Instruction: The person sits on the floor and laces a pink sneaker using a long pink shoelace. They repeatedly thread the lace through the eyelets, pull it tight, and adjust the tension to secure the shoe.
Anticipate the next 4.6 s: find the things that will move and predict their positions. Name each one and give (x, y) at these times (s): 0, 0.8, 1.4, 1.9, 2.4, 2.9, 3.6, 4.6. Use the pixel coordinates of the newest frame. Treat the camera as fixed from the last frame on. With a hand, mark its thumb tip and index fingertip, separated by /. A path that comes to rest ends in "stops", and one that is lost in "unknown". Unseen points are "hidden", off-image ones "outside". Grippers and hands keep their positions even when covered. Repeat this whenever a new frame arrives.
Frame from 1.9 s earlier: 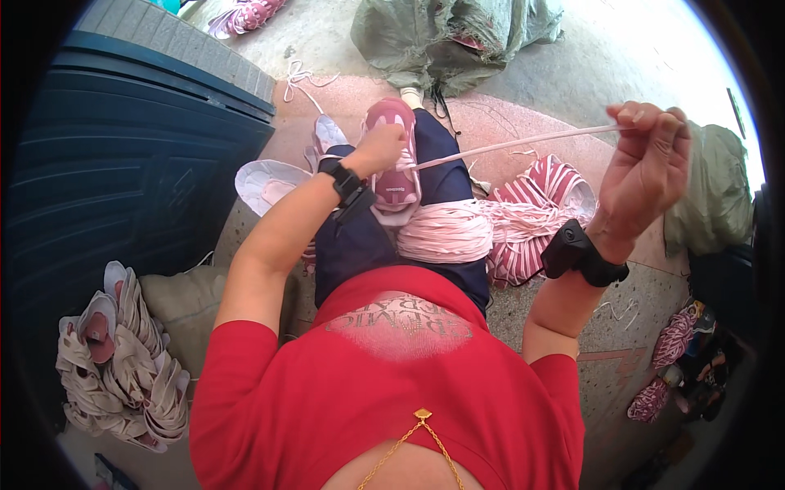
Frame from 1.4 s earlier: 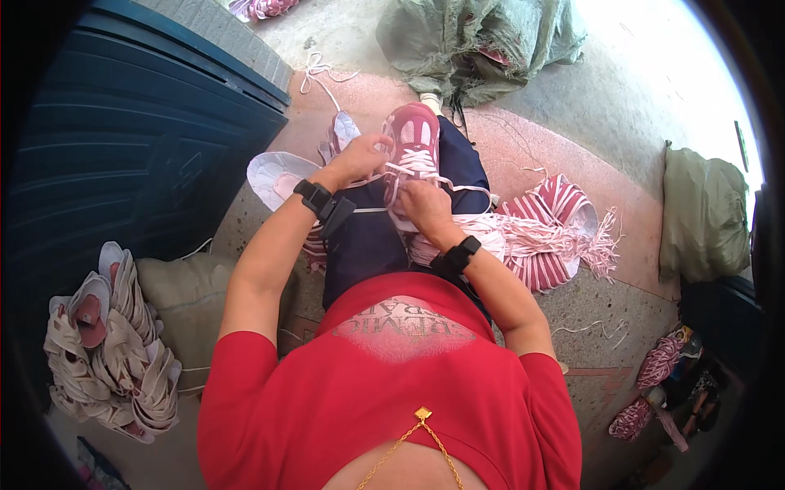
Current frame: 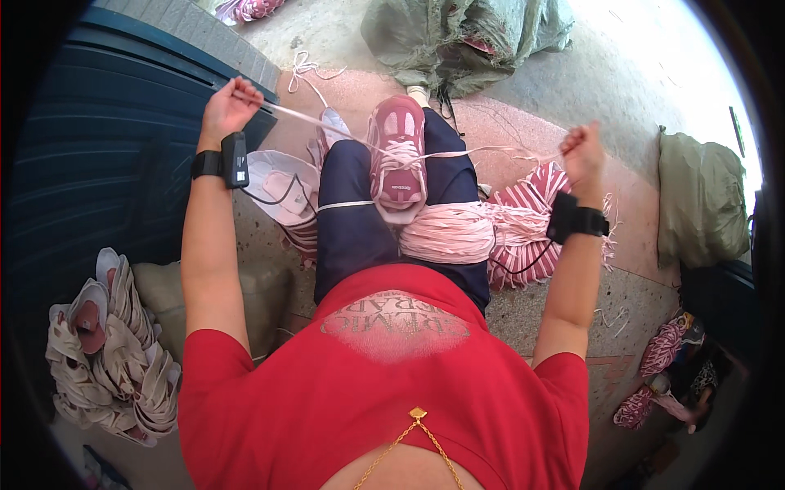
pink shoelace: (400, 154) (398, 162) (399, 161) (406, 158) (414, 148) (416, 169) (397, 163) (395, 162)
left hand: (243, 76)/(245, 79) (369, 173)/(367, 176) (382, 173)/(371, 174) (398, 169)/(394, 164) (408, 151)/(403, 147) (375, 155)/(382, 148) (365, 169)/(359, 166) (347, 162)/(345, 161)
right hand: (589, 120)/(582, 133) (422, 173)/(423, 175) (419, 180)/(430, 177) (425, 175)/(429, 171) (417, 172)/(411, 163) (518, 114)/(508, 110) (622, 160)/(607, 149) (389, 194)/(393, 193)

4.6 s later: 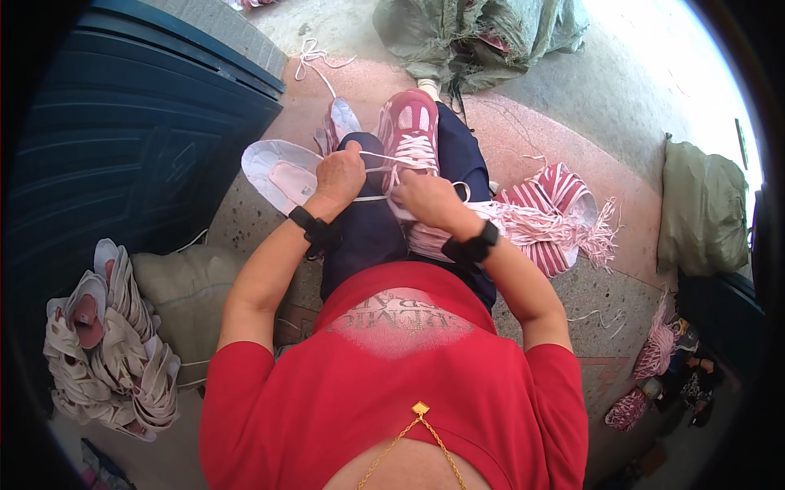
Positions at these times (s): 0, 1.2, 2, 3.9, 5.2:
pink sneaker upper: (412, 152) (415, 158) (413, 153) (417, 150) (366, 175)
pink shoelace: (410, 159) (504, 166) (426, 163) (422, 143) (394, 163)
pink sneaker upper: (282, 175) (282, 175) (282, 175) (282, 175) (235, 146)
left hand: (359, 156)/(357, 155) (430, 169)/(440, 164) (341, 126)/(346, 131) (405, 148)/(404, 145) (209, 143)/(192, 127)
right hand: (403, 192)/(407, 191) (572, 113)/(579, 157) (458, 191)/(454, 191) (426, 152)/(427, 147) (444, 215)/(445, 214)

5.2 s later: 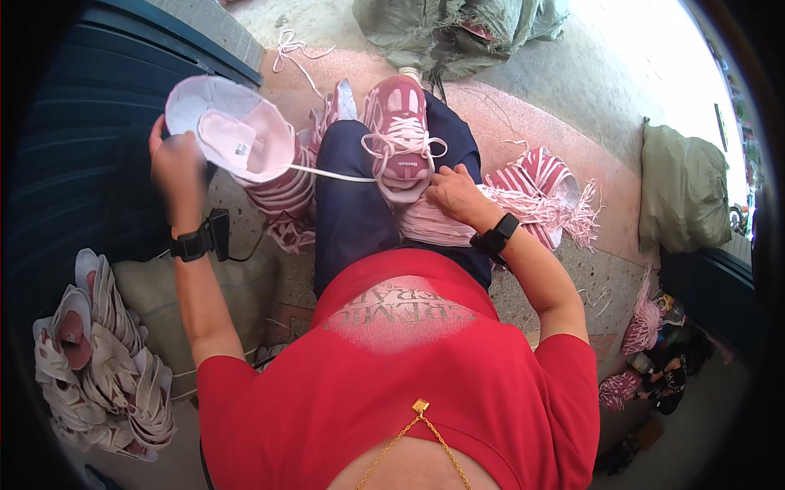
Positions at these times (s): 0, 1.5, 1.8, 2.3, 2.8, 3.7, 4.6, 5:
pink sneaker upper: (231, 129) (327, 125) (318, 114) (349, 110) (417, 142) (403, 142) (399, 135) (415, 131)
pink shoelace: hidden (464, 81) (445, 184) hidden hidden hidden (436, 157) (421, 184)
pink sneaker upper with white lining: hidden (240, 168) (240, 168) (268, 168) (269, 123) (259, 196) stops
left hand: (193, 134)/(174, 119) (350, 106)/(323, 54) (311, 121)/(304, 82) (297, 168)/(299, 158) (405, 197)/(413, 178) (385, 194)/(396, 178) (392, 202)/(399, 194) (417, 163)/(431, 172)
right hand: (435, 200)/(437, 199) (494, 106)/(482, 80) (321, 164)/(341, 166) (365, 131)/(368, 154) (502, 124)/(489, 127) (429, 174)/(403, 187) (439, 146)/(438, 145) (399, 228)/(402, 233)

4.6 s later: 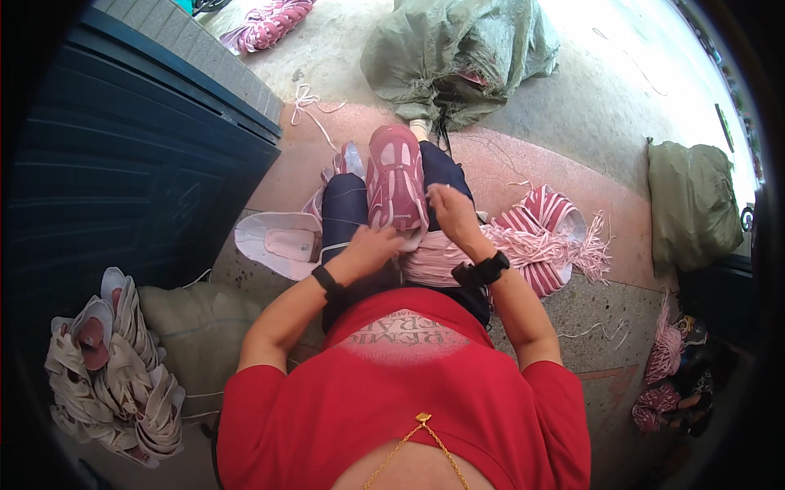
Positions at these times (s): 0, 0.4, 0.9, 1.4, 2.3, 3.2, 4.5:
pink shoelace: (429, 202) (411, 226) (477, 228) (445, 201) (411, 175) (397, 176) (405, 178)
left hand: (393, 245)/(400, 237) (405, 207)/(420, 215) (429, 285)/(441, 279) (375, 232)/(368, 215) (357, 134)/(349, 137) (378, 206)/(380, 193) (60, 305)/(59, 297)
right hand: (430, 192)/(431, 191) (392, 265)/(397, 270) (507, 141)/(504, 148) (651, 209)/(650, 201) (417, 176)/(417, 175) (407, 178)/(405, 175) (679, 225)/(677, 218)

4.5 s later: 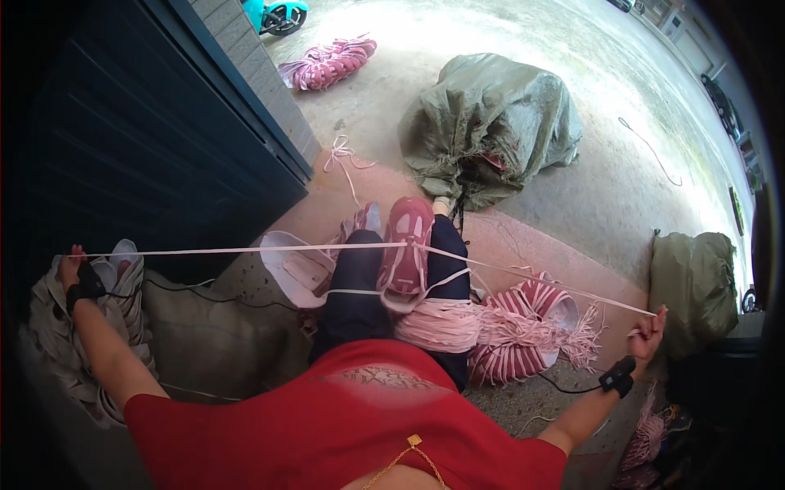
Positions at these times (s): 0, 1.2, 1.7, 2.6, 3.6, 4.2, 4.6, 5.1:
pink shoelace: (407, 245) (427, 242) (429, 241) (419, 239) (418, 243) (402, 240) stops
left hand: (69, 247)/(70, 240) (420, 235)/(421, 239) (416, 235)/(418, 241) (402, 232)/(403, 227) (377, 243)/(380, 245) (393, 234)/(388, 234) (401, 234)/(394, 235) (396, 249)/(398, 243)
right hand: (664, 313)/(662, 306) (433, 249)/(432, 253) (441, 251)/(441, 251) (418, 250)/(425, 242) (379, 305)/(375, 301) (404, 230)/(412, 233) (406, 225)/(413, 232) (403, 245)/(406, 250)

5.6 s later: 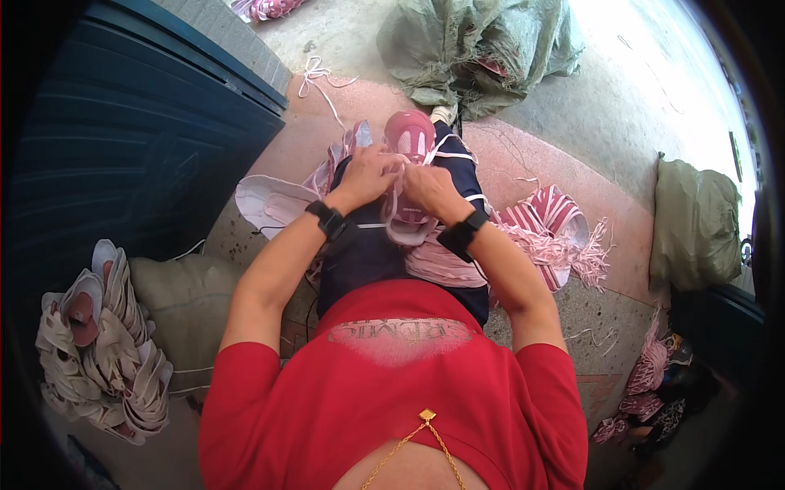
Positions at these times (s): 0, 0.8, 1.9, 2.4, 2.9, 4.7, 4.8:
pink shoelace: (400, 169) (414, 161) hidden hidden (553, 117) (406, 161) (406, 161)
left hand: (393, 176)/(402, 159) (419, 173)/(418, 177) (404, 156)/(409, 148) (422, 153)/(426, 147) (435, 152)/(436, 148) (382, 169)/(377, 171) (383, 167)/(377, 171)
right hand: (405, 178)/(412, 178) (423, 165)/(412, 163) unknown

